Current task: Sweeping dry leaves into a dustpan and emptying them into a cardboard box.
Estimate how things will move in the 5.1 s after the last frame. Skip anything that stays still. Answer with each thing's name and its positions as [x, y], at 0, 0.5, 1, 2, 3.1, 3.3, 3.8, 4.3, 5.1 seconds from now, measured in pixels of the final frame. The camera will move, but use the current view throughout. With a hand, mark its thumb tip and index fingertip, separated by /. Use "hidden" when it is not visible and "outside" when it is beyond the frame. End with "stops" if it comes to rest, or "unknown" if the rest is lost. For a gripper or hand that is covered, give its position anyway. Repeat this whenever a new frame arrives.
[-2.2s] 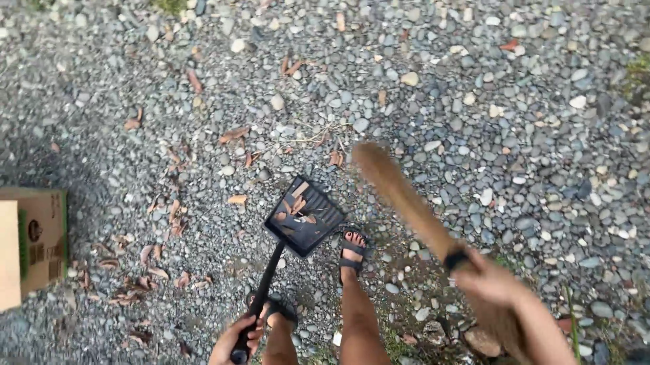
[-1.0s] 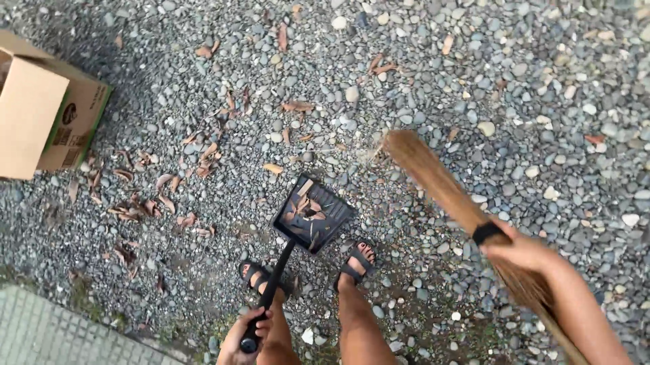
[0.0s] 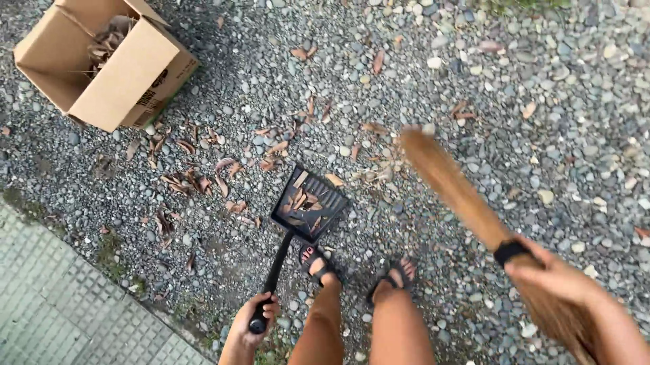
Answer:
black long-handled dustpan: [305, 213] [307, 201] [314, 202] [309, 198] [297, 207] [291, 205] [297, 198] [299, 181] [331, 186]
brown stick broom with black band: [493, 233] [477, 216] [603, 198] [439, 214] [417, 237] [402, 264] [426, 279] [462, 244] [473, 208]
left hand: [266, 295]/[271, 297] [273, 283]/[279, 286] [274, 284]/[280, 289] [270, 274]/[275, 281] [263, 274]/[267, 277] [264, 274]/[267, 277] [259, 276]/[266, 276] [272, 266]/[276, 267] [309, 257]/[315, 258]
right hand: [502, 273]/[512, 237] [514, 250]/[506, 213] [610, 225]/[616, 221] [450, 234]/[449, 223] [425, 259]/[437, 240] [420, 298]/[429, 268] [459, 330]/[462, 288] [510, 288]/[509, 260] [507, 232]/[497, 206]

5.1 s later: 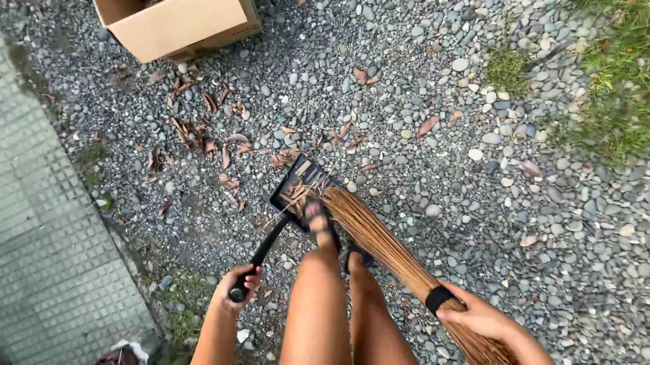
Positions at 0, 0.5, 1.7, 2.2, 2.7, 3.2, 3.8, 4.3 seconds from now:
black long-handled dustpan: [295, 200] [291, 180] [314, 170] [305, 171] [295, 174] [291, 179] [291, 185] [292, 178]
brown stick broom with black band: [416, 277] [455, 272] [429, 173] [441, 119] [420, 155] [390, 194] [396, 208] [400, 216]
left hand: [248, 266]/[254, 268] [249, 248]/[256, 251] [268, 245]/[272, 249] [262, 254]/[268, 256] [261, 248]/[268, 250] [249, 250]/[254, 254] [246, 243]/[250, 248] [246, 241]/[251, 245]
right hand: [437, 314]/[438, 281] [498, 315]/[487, 286] [439, 191]/[439, 181] [439, 138]/[438, 131] [433, 174]/[435, 152] [405, 210]/[404, 184] [413, 228]/[416, 201] [414, 235]/[418, 218]

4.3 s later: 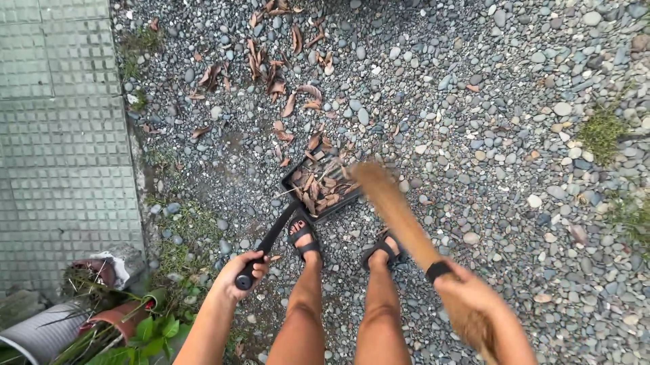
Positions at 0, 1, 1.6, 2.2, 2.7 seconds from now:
black long-handled dustpan: [317, 191] [299, 198] [222, 155] outside outside
brown stick broom with black band: [427, 255] [392, 252] [386, 233] [378, 130] [394, 124]
left hand: [259, 255]/[262, 259] [266, 297]/[266, 288] [183, 300]/[195, 274] [228, 140]/[203, 99] [228, 101]/[193, 44]
right hand: [441, 283]/[443, 260] [409, 291]/[412, 252] [404, 277]/[409, 227] [384, 148]/[398, 128] [412, 143]/[416, 131]

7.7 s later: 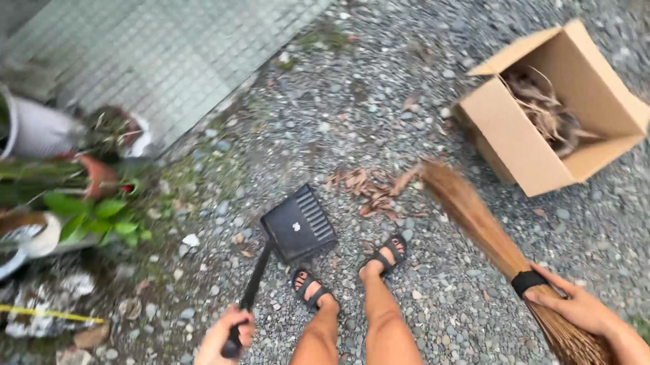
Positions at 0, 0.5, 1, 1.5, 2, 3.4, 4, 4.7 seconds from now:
black long-handled dustpan: [294, 231] [260, 215] [262, 211] [264, 213] [280, 195] [275, 196] [272, 197] [271, 206]
brown stick broom with black band: [511, 262] [465, 340] [446, 324] [411, 318] [326, 304] [379, 278] [360, 284] [378, 287]
left hand: [238, 311]/[233, 304] [165, 259]/[166, 244] [190, 243]/[186, 236] [199, 232]/[195, 236] [202, 225]/[201, 221] [180, 255]/[184, 247] [172, 264]/[180, 253] [178, 266]/[183, 267]
right hand: [517, 292]/[521, 263] outside/[478, 355] [451, 351]/[455, 334] [412, 336]/[419, 321] [331, 339]/[340, 312] [387, 309]/[388, 281] [368, 317]/[373, 284] [382, 323]/[386, 285]

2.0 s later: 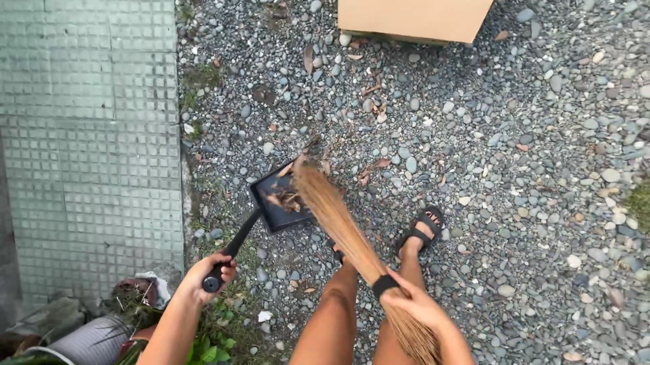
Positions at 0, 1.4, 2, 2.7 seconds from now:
black long-handled dustpan: [278, 200] [278, 203] [277, 205] [282, 213]
brown stick broom with black band: [372, 269] [395, 217] [386, 233] [403, 226]
left hand: [227, 258]/[227, 256] [225, 290]/[228, 283] [223, 300]/[227, 290] [230, 300]/[237, 299]
right hand: [389, 297]/[391, 270] [413, 240]/[408, 215] [408, 259]/[401, 227] [422, 256]/[411, 220]

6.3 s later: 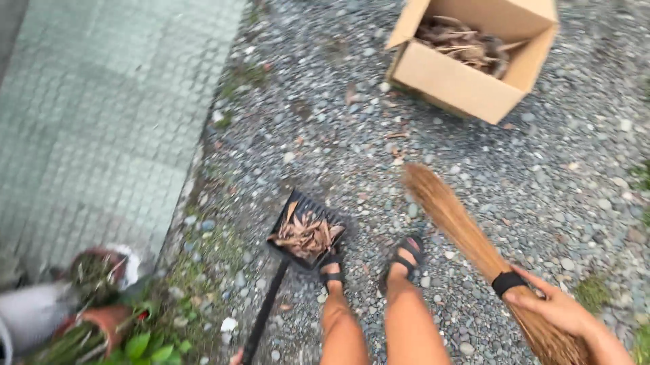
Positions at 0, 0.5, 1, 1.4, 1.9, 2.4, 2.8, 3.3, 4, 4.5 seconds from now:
black long-handled dustpan: hidden [299, 148] [317, 114] [327, 96] [343, 84] [325, 75] [305, 84] [301, 88] [305, 82] [309, 81]
brown stick broom with black band: [493, 266] [429, 186] [487, 116] [459, 123] [476, 36] [492, 102] [419, 120] [436, 66] [421, 44] [447, 134]
right hand: [509, 294]/[514, 268] [436, 199]/[433, 192] [490, 129]/[489, 119] [488, 136]/[477, 123] [478, 38]/[473, 33] [505, 118]/[510, 106] [434, 134]/[435, 123] [440, 70]/[443, 69] [422, 53]/[421, 46] [469, 156]/[471, 146]

